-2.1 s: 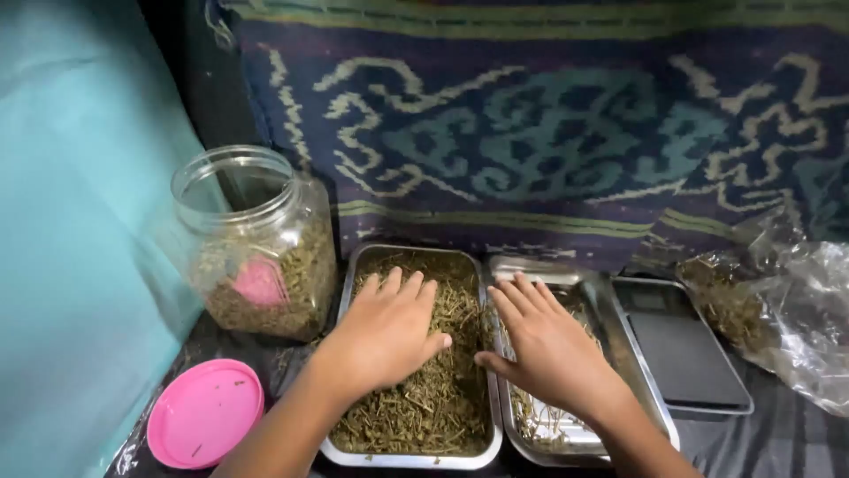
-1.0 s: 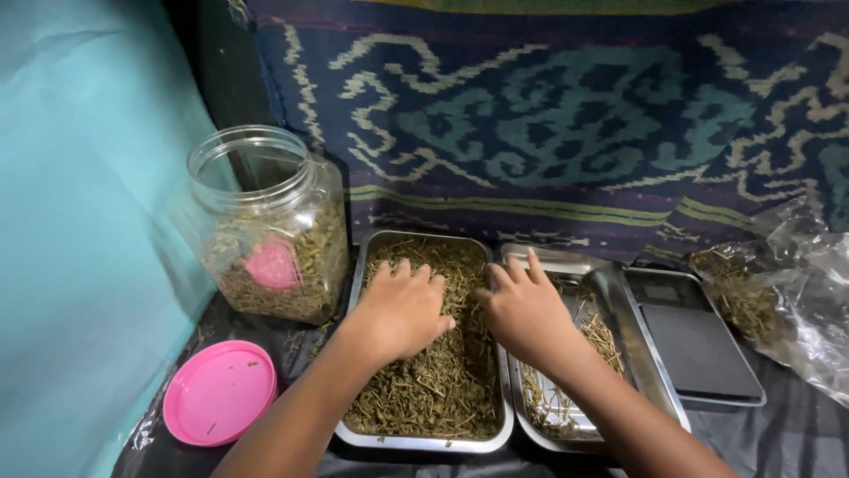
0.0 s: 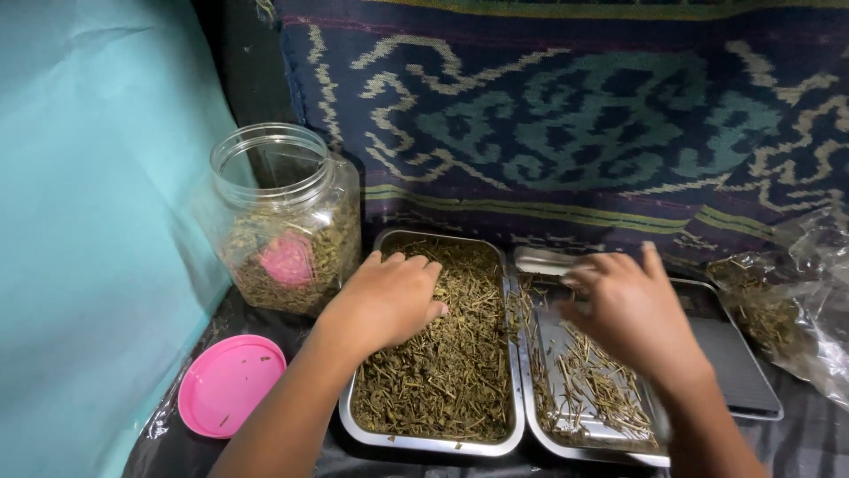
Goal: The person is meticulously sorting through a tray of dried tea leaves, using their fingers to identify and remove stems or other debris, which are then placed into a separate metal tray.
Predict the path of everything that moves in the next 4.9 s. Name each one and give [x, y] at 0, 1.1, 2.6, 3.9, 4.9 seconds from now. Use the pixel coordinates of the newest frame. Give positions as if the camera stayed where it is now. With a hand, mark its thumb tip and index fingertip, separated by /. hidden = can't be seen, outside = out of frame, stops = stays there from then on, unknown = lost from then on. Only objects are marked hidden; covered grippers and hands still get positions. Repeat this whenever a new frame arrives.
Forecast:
left hand: [446, 310]/[437, 275] [470, 316]/[464, 289] [451, 303]/[450, 305] [461, 313]/[454, 303] [474, 312]/[463, 298]
right hand: [556, 312]/[560, 279] [481, 311]/[478, 299] [493, 312]/[504, 262] [472, 324]/[477, 294] [479, 318]/[480, 309]

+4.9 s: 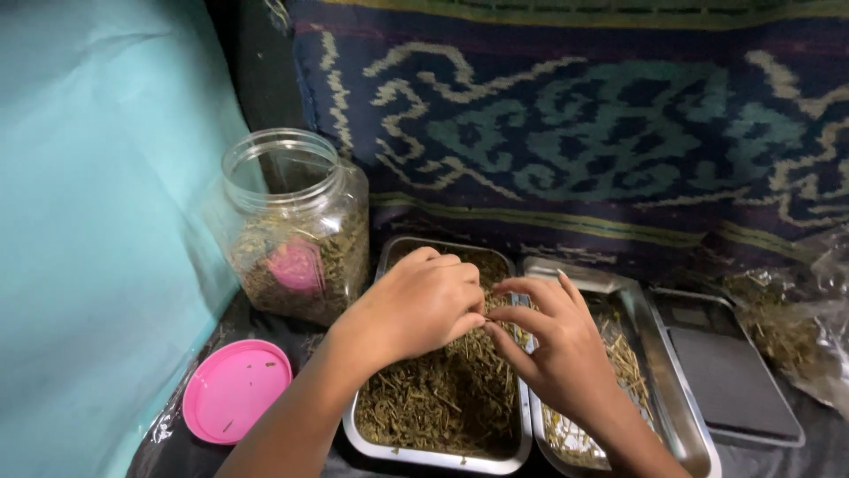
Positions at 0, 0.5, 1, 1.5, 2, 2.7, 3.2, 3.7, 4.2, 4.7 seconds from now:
small dried tea stem: [484, 317] [488, 314] [559, 300] hidden hidden hidden hidden hidden hidden hidden
left hand: [481, 325]/[470, 310] [489, 316]/[476, 301] [476, 316]/[474, 294] [474, 319]/[471, 297] [475, 320]/[466, 302] [474, 322]/[468, 303] [487, 338]/[480, 313] [480, 333]/[468, 326] [475, 324]/[460, 332] [489, 338]/[479, 317]
right hand: [487, 332]/[488, 322] [492, 328]/[491, 307] [554, 310]/[562, 300] [502, 338]/[506, 317] [486, 357]/[478, 350] [482, 348]/[485, 344] [491, 329]/[497, 324] [492, 334]/[495, 334] [503, 328]/[503, 329] [501, 321]/[497, 316]

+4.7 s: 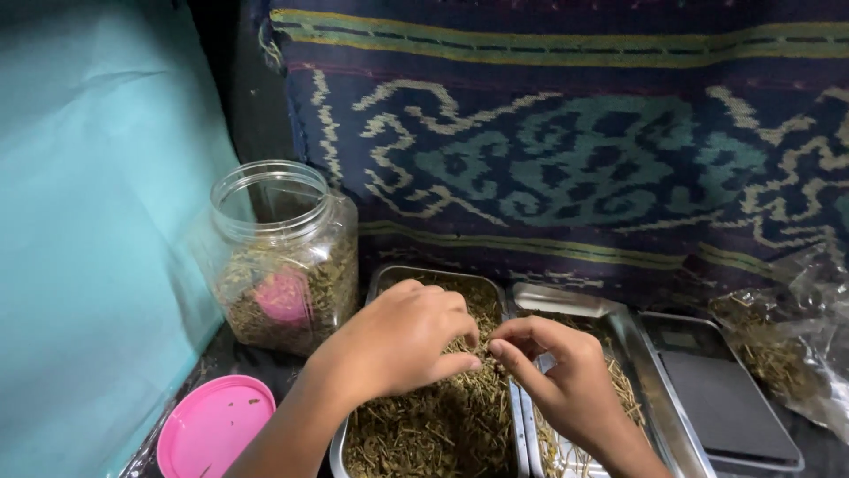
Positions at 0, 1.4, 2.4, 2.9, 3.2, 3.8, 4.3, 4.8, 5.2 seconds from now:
left hand: [480, 366]/[470, 344] [303, 192]/[299, 193] [443, 368]/[434, 357] [436, 371]/[411, 375] [436, 373]/[416, 371] [444, 388]/[426, 378] [468, 385]/[446, 372] [471, 380]/[452, 367] [473, 376]/[458, 366]
right hand: [492, 348]/[487, 343] [465, 391]/[470, 366] [469, 406]/[469, 397] [560, 353]/[562, 342] [504, 419]/[502, 412] [487, 416]/[486, 410] [472, 376]/[480, 375] [477, 369]/[483, 373] [479, 367]/[483, 368]

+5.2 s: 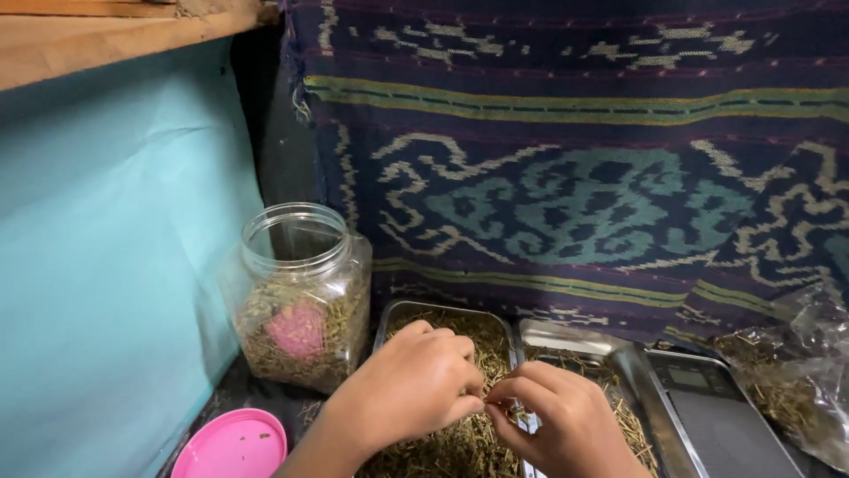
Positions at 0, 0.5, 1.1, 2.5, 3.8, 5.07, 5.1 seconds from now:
dried tea sprig: [484, 401] [501, 381] [500, 384] [492, 335] hidden hidden hidden
left hand: [482, 410]/[467, 400] [494, 382]/[483, 376] [491, 391]/[480, 382] [484, 345]/[471, 337] [452, 374]/[437, 379] stops
right hand: [488, 401]/[492, 402] [509, 384]/[516, 383] [509, 387]/[516, 384] [503, 337]/[507, 337] [505, 423]/[501, 411] [497, 407]/[507, 401] [494, 408]/[503, 401]

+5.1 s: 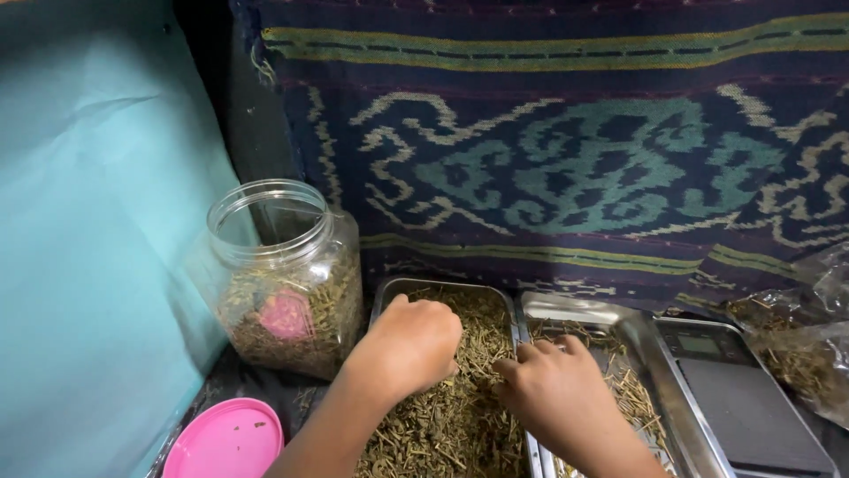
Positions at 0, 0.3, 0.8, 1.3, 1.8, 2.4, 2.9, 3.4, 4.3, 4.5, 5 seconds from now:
dried tea sprig with leaf: hidden hidden hidden hidden hidden hidden [469, 382] [474, 363] [487, 355] [485, 350] [483, 342]
left hand: [445, 357]/[431, 369] [456, 368]/[433, 368] [455, 365]/[437, 370] [445, 359]/[426, 368] [443, 358]/[427, 369] [442, 360]/[419, 366] [459, 390]/[464, 372] [476, 378]/[460, 369] [486, 358]/[458, 357] [485, 356]/[446, 363] [486, 344]/[448, 356]
right hand: [497, 388]/[505, 381] [494, 392]/[491, 367] [492, 393]/[501, 386] [585, 351]/[591, 354] [511, 400]/[515, 368] [453, 422]/[456, 416] [474, 386]/[483, 381] [483, 368]/[476, 350] [496, 362]/[491, 353] [496, 365]/[489, 350] [494, 364]/[486, 340]

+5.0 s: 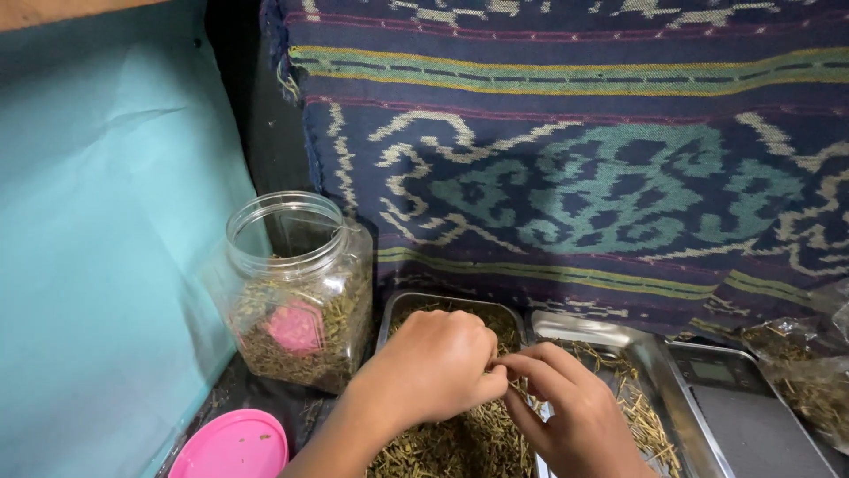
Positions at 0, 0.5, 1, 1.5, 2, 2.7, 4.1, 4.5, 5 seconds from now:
dried tea sprig with leaf: [495, 364] [496, 369] [413, 277] [308, 219] hidden hidden hidden hidden hidden
pale dried tea sprig: hidden hidden hidden hidden hidden hidden [497, 401] [492, 392] [477, 373]
left hand: [498, 366]/[459, 377] [483, 375]/[458, 384] [402, 260]/[404, 273] [276, 222]/[286, 241] [425, 296]/[428, 274] [449, 330]/[451, 300] [488, 401]/[468, 400] [492, 407]/[479, 394] [476, 369]/[458, 380]
right hand: [505, 387]/[498, 361] [510, 391]/[496, 368] [498, 413]/[501, 379] [494, 420]/[501, 383] [505, 444]/[495, 422] [449, 470]/[475, 462] [497, 407]/[509, 406] [499, 404]/[505, 396] [507, 402]/[513, 404]

